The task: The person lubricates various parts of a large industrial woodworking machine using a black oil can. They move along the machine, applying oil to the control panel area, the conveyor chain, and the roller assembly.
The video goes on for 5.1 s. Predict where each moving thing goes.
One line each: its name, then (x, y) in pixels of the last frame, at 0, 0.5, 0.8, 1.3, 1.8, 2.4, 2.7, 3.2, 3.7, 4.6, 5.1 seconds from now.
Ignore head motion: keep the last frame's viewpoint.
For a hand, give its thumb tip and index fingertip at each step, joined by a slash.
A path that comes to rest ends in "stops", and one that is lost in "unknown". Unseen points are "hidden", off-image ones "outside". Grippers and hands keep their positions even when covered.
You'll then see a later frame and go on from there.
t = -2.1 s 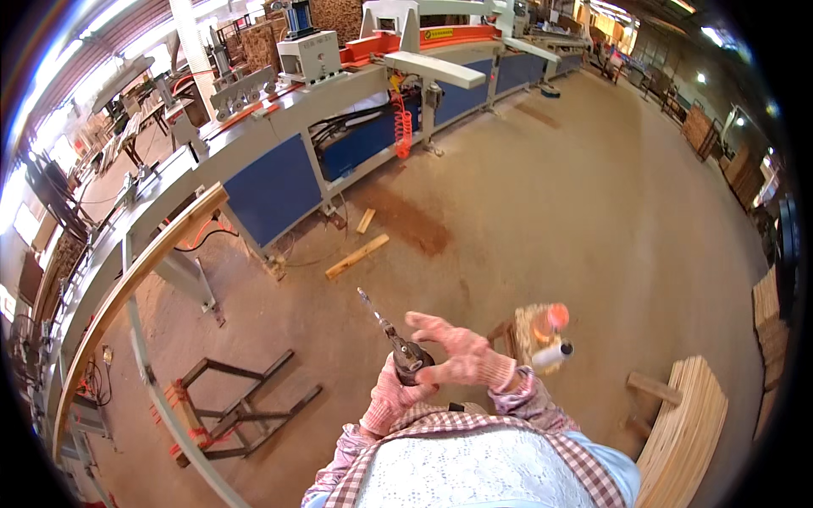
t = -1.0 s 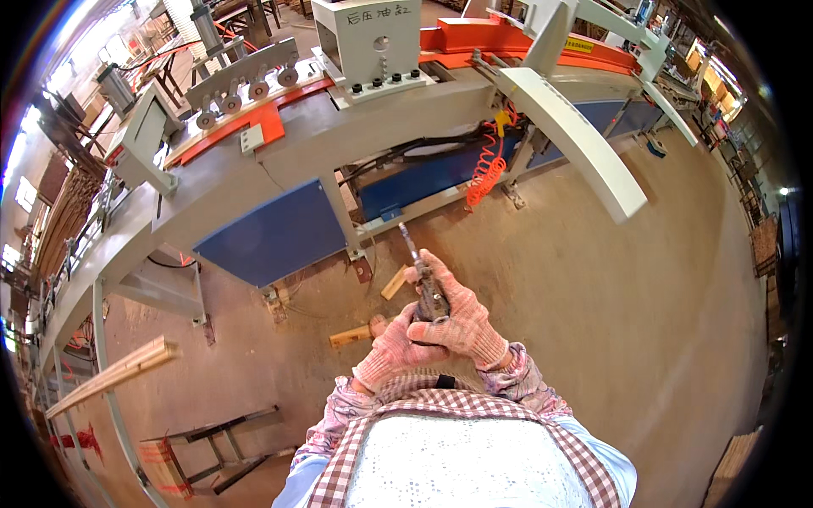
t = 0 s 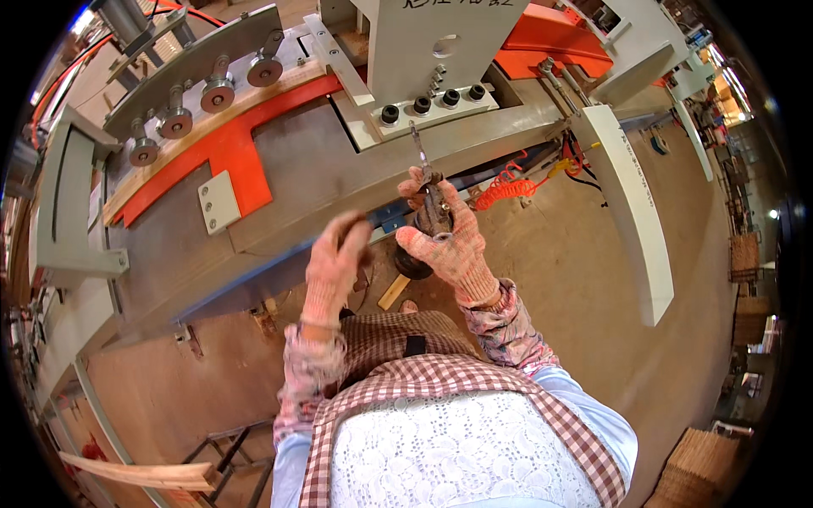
black oil can with long spout: (427, 226) (401, 225) (390, 213) (412, 208) (454, 224) (415, 263) (431, 250) (365, 270) (246, 376) (232, 403) (216, 407)
yellow air blow gun with orange coiled hose: (563, 165) (563, 165) (563, 165) (563, 165) (563, 165) (529, 170) (600, 182) (546, 94) (23, 186) (33, 178) (26, 174)
left hand: (367, 227)/(363, 216) (383, 107)/(381, 115) (370, 108)/(368, 121) (405, 261)/(411, 202) (483, 260)/(459, 207) (446, 282)/(414, 245) (464, 267)/(432, 241) (410, 284)/(368, 256) (280, 385)/(248, 356) (258, 403)/(231, 389) (239, 406)/(213, 391)
right hand: (401, 234)/(418, 173) (376, 229)/(411, 180) (364, 220)/(396, 170) (383, 205)/(416, 148) (540, 173)/(546, 176) (520, 176)/(523, 170) (593, 182)/(600, 191) (536, 111)/(518, 59) (27, 207)/(56, 184) (37, 192)/(49, 184) (39, 189)/(43, 179)

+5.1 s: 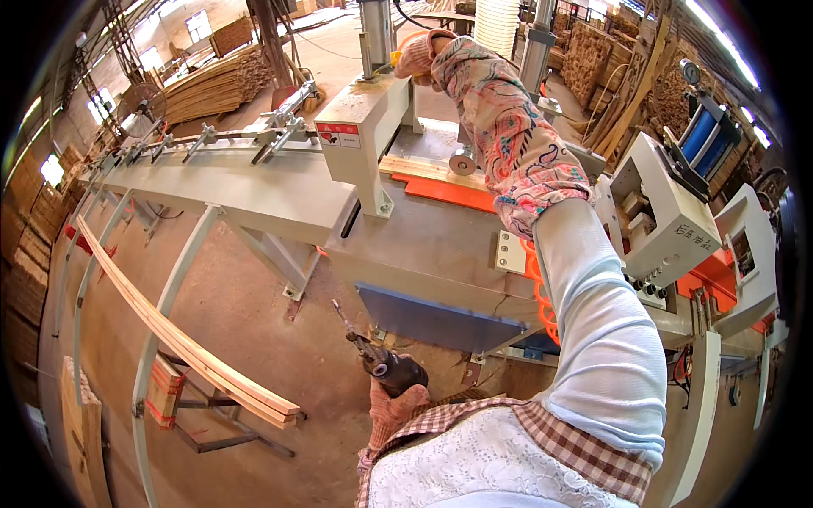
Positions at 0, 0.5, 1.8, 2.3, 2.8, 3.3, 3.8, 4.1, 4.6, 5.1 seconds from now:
black oil can with long spout: (391, 370) (393, 352) (414, 339) (422, 325) (423, 323) (421, 319) (400, 343) (438, 335) (529, 344) (573, 353)
yellow air blow gun with orange coiled hose: (398, 58) (419, 71) (394, 52) (399, 48) (398, 49) (413, 55) (459, 84) (564, 136) (678, 389) (682, 386)
left hand: (422, 384)/(398, 357) (422, 371)/(401, 343) (446, 348)/(407, 330) (454, 333)/(416, 317) (454, 332)/(414, 313) (453, 332)/(422, 309) (433, 366)/(413, 333) (453, 366)/(447, 322) (534, 378)/(534, 336) (580, 383)/(572, 344)
right hand: (388, 81)/(399, 81) (408, 84)/(414, 88) (389, 64)/(392, 71) (391, 60)/(393, 67) (392, 58)/(393, 63) (401, 64)/(402, 67) (441, 89)/(461, 97) (542, 150)/(550, 155) (667, 382)/(662, 386) (673, 381)/(678, 384)

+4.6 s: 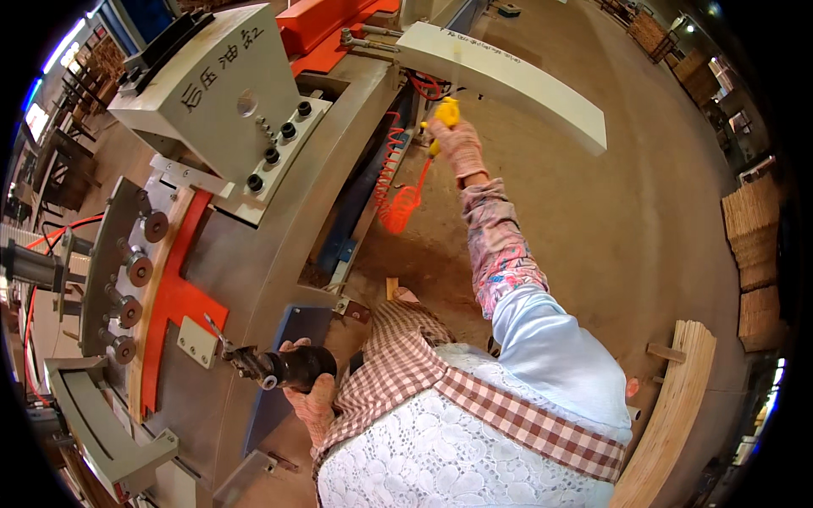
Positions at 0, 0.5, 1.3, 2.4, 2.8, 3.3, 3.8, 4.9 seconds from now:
black oil can with long spout: (290, 368) (314, 311) (320, 308) (175, 324) (98, 420) (90, 442) (87, 442) (78, 427)
yellow air blow gun with orange coiled hose: (446, 116) (450, 102) (443, 103) (415, 101) (398, 100) stops
left hand: (328, 379)/(287, 345) (354, 313)/(309, 293) (350, 302)/(301, 286) (233, 316)/(165, 352) (128, 412)/(101, 422) (162, 437)/(144, 452) (206, 423)/(181, 436) (207, 424)/(182, 435)
right hand: (430, 122)/(434, 126) (438, 100)/(446, 93) (426, 102)/(435, 107) (188, 361)/(169, 344) (109, 453)/(83, 428) (84, 450)/(74, 439) (83, 450)/(76, 440) (67, 432)/(68, 429)

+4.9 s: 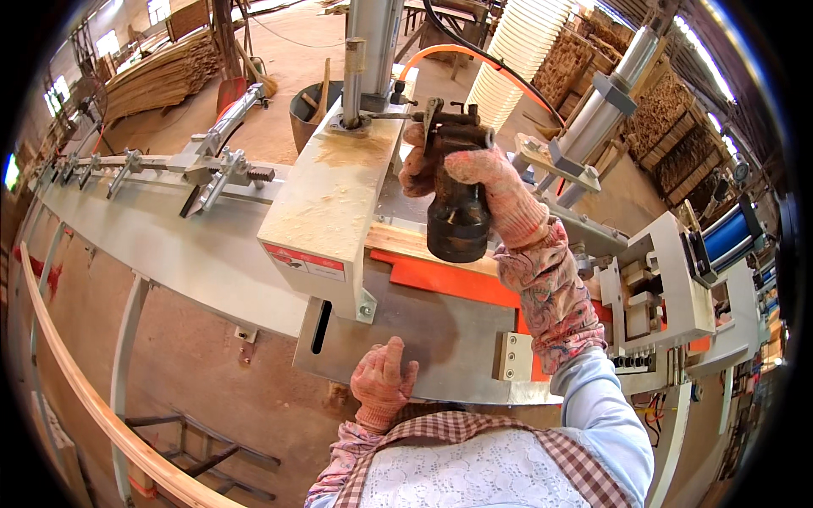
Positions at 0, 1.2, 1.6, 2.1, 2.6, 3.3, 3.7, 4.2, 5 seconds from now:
black oil can with long spout: (459, 192) (437, 134) (441, 135) (439, 139) (439, 135) (445, 161) (504, 325) outside outside
left hand: (413, 363)/(397, 338) (399, 366)/(384, 342) (399, 369)/(384, 346) (397, 370)/(385, 344) (399, 370)/(387, 343) (387, 365)/(365, 338) (463, 370)/(446, 328) outside outside
right hand: (454, 159)/(415, 139) (430, 98)/(412, 97) (432, 98)/(413, 102) (430, 101)/(415, 104) (429, 96)/(417, 99) (424, 165)/(426, 117) (522, 372)/(554, 322) outside outside

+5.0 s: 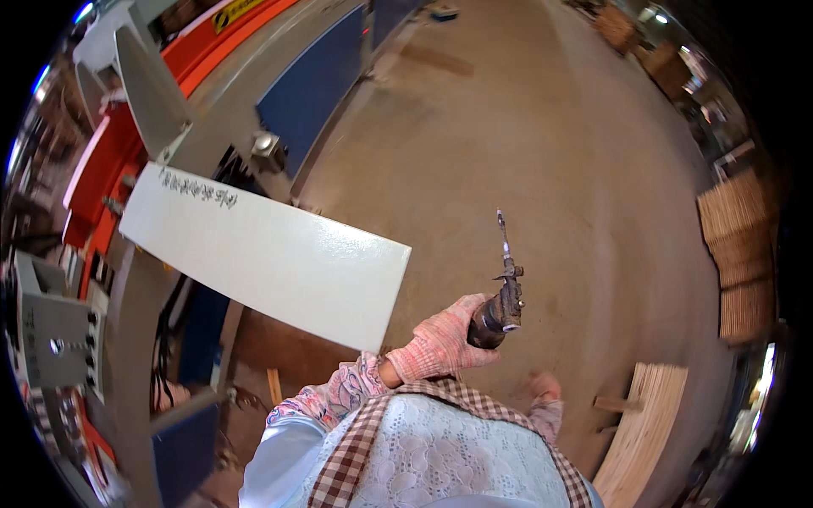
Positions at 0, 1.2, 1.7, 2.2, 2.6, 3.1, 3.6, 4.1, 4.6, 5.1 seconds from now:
black oil can with long spout: (495, 316) (357, 182) (334, 169) (330, 180) (328, 179) (309, 161) (334, 88) (451, 45) (517, 34) (547, 26)
pump lever with black knob: hidden (286, 159) (290, 167) (309, 177) (281, 155) (272, 127) hidden hidden hidden hidden
left hand: (506, 360)/(503, 302) (384, 166)/(345, 177) (347, 144)/(319, 169) (340, 156)/(319, 182) (342, 152)/(319, 179) (329, 141)/(297, 157) (364, 95)/(330, 97) (464, 62)/(433, 57) (521, 54)/(510, 39) (547, 38)/(534, 24)
right hand: (541, 388)/(548, 380) (297, 158)/(305, 162) (304, 181)/(305, 171) (328, 195)/(333, 193) (306, 183)/(309, 184) (376, 158)/(365, 155) (344, 82)/(324, 60) (449, 39)/(447, 24) (512, 23)/(512, 18) (543, 17)/(546, 19)

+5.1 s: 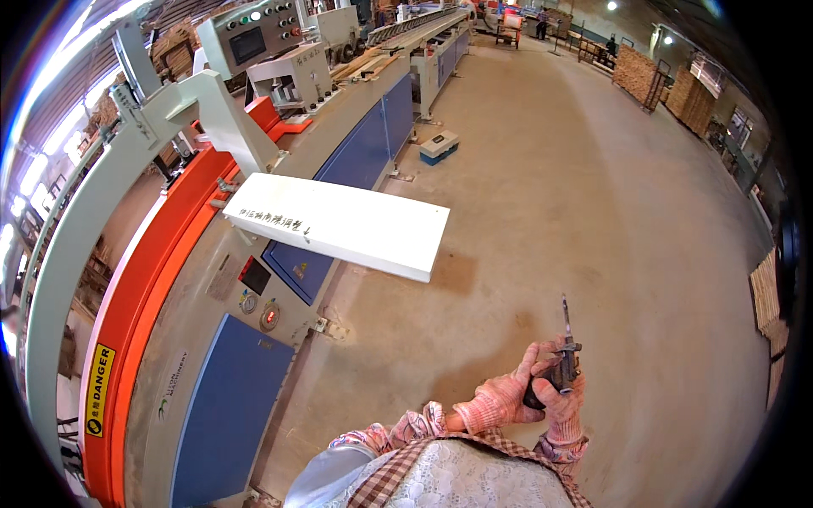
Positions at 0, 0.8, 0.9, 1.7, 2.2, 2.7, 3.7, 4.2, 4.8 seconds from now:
black oil can with long spout: (553, 378) (515, 157) (506, 147) (345, 115) (311, 122) (309, 123) (312, 124) (306, 114) (310, 122)
left hand: (541, 418)/(529, 342) (502, 207)/(481, 198) (492, 194)/(471, 186) (350, 175)/(330, 183) (333, 163)/(319, 172) (324, 163)/(312, 171) stops
right hand: (539, 384)/(560, 338) (510, 158)/(498, 138) (499, 149)/(488, 130) (337, 120)/(333, 107) (304, 126)/(305, 115) (300, 128)/(306, 112) (304, 131)/(308, 115) (298, 119)/(303, 103) (302, 128)/(306, 110)

